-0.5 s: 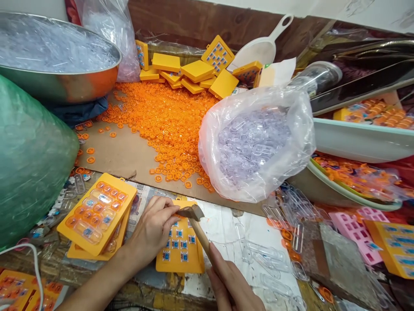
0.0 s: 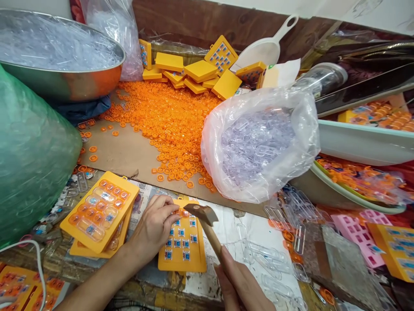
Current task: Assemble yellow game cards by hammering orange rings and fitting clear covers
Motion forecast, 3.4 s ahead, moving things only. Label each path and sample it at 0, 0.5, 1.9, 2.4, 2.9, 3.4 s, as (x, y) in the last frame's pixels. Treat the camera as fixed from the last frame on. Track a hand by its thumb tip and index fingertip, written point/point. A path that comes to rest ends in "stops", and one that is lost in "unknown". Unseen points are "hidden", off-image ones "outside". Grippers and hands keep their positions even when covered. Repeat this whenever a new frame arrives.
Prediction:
wooden-handled hammer: hidden (220, 233) (203, 240) (228, 234) (234, 245) (224, 244)
yellow game card with orange rings: (100, 211) (99, 205) stops
left hand: (175, 212)/(181, 211) (157, 187)/(167, 181) (170, 211)/(168, 184) (155, 177)/(163, 173) (193, 218)/(203, 194) (190, 207)/(194, 193)

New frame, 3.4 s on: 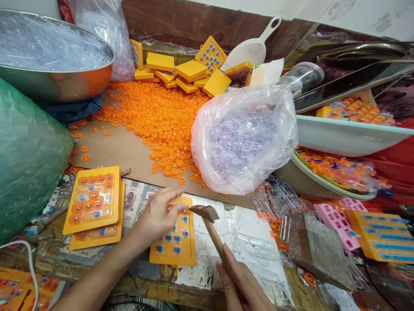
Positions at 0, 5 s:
wooden-handled hammer: (214, 234) (232, 247)
left hand: (181, 201)/(185, 188) (192, 233)/(199, 224)

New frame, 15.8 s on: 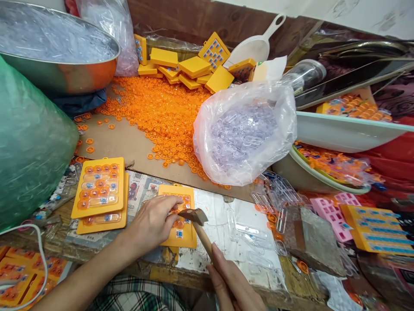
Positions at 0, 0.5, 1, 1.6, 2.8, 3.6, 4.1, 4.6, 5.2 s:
wooden-handled hammer: (203, 238) (198, 236) (346, 267) (376, 287) (215, 224) hidden hidden (189, 240) (204, 232)
clear plastic cover strip: hidden hidden hidden hidden (194, 235) (167, 212) (167, 214) (169, 215) (175, 216)
left hand: (172, 213)/(182, 204) (166, 211)/(181, 201) (244, 263)/(247, 262) (288, 271)/(291, 265) (182, 237)/(192, 223) (159, 212)/(168, 193) (158, 214)/(169, 194) (159, 215)/(171, 192) (159, 218)/(165, 196)
right hand: (215, 272)/(214, 243) (213, 275)/(207, 244) (300, 277)/(338, 271) (316, 282)/(362, 283) (209, 248)/(217, 222) unknown

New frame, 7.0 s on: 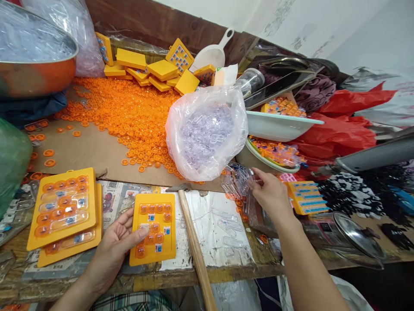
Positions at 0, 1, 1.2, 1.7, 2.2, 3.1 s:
clear plastic cover strip: (247, 180) (150, 223) (151, 223) (155, 225) (155, 227) (156, 221)
left hand: (148, 227)/(142, 205) (149, 229)/(146, 205) (148, 227)/(146, 203) (149, 225)/(145, 200) (146, 224)/(143, 201) (142, 207)/(155, 205)
right hand: (252, 180)/(250, 168) (156, 228)/(150, 225) (161, 228)/(152, 222) (160, 223)/(167, 213) (160, 223)/(166, 217) (224, 224)/(217, 215)

